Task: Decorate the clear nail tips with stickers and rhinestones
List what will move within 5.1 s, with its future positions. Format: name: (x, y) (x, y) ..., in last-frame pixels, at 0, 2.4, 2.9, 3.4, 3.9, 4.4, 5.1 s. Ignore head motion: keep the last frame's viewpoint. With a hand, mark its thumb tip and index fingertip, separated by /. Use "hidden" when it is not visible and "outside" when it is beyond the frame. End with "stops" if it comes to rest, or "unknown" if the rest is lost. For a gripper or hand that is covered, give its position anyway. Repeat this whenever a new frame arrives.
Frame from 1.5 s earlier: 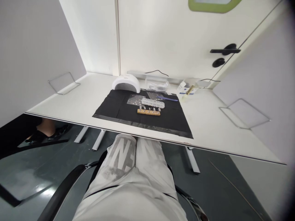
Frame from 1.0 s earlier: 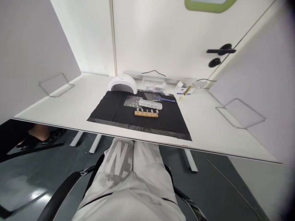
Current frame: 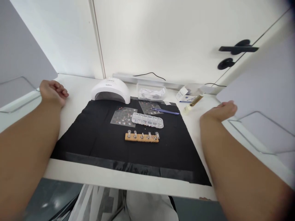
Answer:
left hand: (61, 82)/(57, 87) (81, 95)/(82, 96) unknown
right hand: (233, 104)/(225, 99) (205, 87)/(190, 97) (208, 89)/(189, 98) (206, 87)/(189, 100) (201, 91)/(190, 101) stops

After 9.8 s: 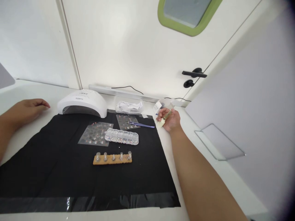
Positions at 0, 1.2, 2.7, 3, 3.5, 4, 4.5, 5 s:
left hand: (46, 109)/(48, 109) (46, 109)/(49, 110) (52, 107)/(49, 111) (46, 110)/(50, 112) (48, 110)/(49, 112) (45, 110)/(48, 112) (52, 108)/(50, 111) (52, 108)/(50, 112)

